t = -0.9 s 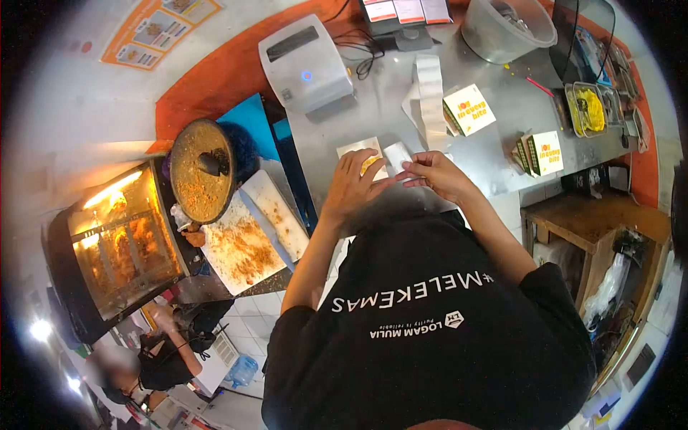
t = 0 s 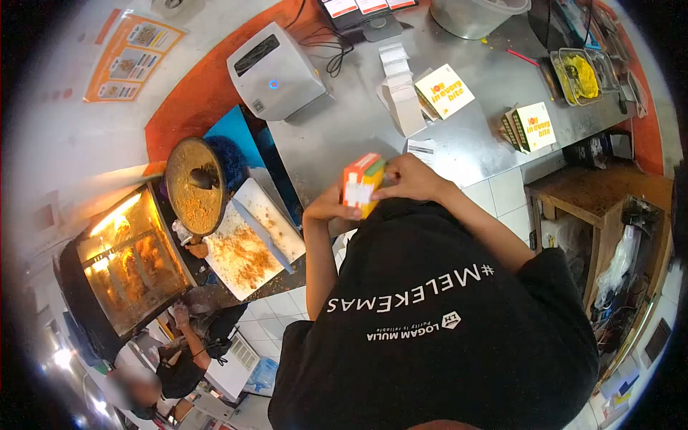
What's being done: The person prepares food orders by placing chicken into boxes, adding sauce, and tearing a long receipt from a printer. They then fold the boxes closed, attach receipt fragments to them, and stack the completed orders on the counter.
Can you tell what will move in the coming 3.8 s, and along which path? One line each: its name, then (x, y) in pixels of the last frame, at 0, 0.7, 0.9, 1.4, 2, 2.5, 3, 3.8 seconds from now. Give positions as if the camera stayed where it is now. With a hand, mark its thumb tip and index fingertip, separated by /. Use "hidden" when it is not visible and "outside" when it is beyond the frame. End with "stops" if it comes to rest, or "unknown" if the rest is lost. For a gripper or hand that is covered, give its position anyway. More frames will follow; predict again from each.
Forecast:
white and orange food box with label: (362, 185) (456, 89) (452, 91) (439, 89) (494, 115) stops
white printed food box: (443, 92) (452, 90) (454, 89) (460, 87) (495, 95) (476, 105) stops
small printed receipt slip: (421, 150) (421, 150) (421, 150) (421, 150) (421, 150) (421, 150) (348, 84) (348, 98)
long white paper strip: (402, 91) (402, 91) (402, 91) (402, 91) (402, 91) (402, 91) (402, 91) (409, 65)
left hand: (359, 212)/(360, 174) (465, 121)/(446, 82) (447, 107)/(416, 88) (439, 92)/(424, 93) (500, 116)/(476, 106) (433, 160)/(407, 136) (351, 94)/(335, 73) (338, 106)/(305, 94)
right hand: (378, 193)/(398, 181) (534, 123)/(535, 122) (566, 134)/(565, 134) (542, 131)/(533, 115) (535, 126)/(528, 129) (571, 117)/(559, 115) (478, 69)/(471, 51) (420, 54)/(416, 51)

